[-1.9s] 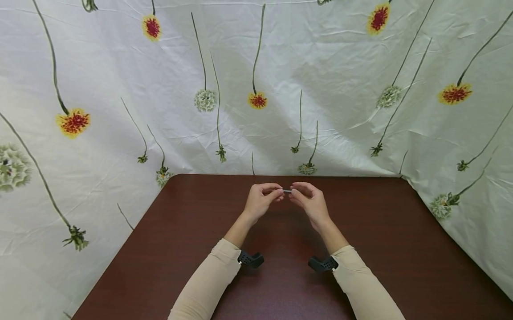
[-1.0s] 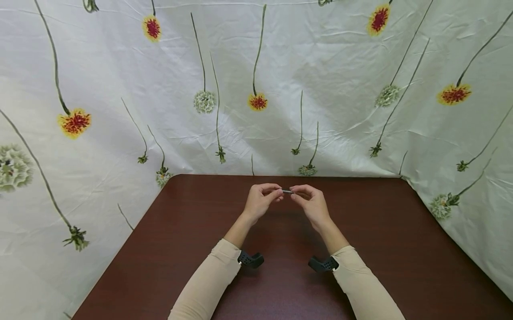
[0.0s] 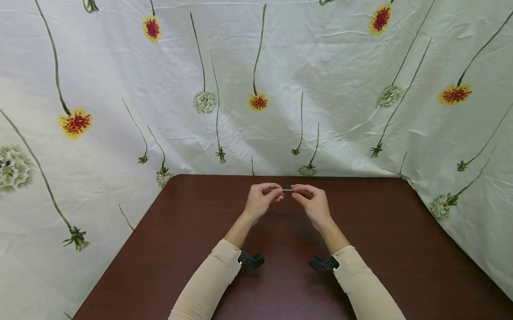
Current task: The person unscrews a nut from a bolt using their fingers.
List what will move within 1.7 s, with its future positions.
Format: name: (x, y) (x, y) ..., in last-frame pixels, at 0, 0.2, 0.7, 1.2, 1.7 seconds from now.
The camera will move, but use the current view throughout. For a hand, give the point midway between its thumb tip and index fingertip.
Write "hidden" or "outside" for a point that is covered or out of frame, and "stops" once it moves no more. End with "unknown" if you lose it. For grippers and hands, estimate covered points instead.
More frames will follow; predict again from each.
metal bolt: (286, 190) (287, 191) (283, 204) (280, 212) (282, 216)
small metal nut: (293, 191) (295, 191) (300, 203) (300, 213) (299, 214)
left hand: (272, 189) (271, 190) (268, 205) (266, 213) (267, 215)
right hand: (282, 191) (284, 190) (289, 202) (290, 213) (289, 214)

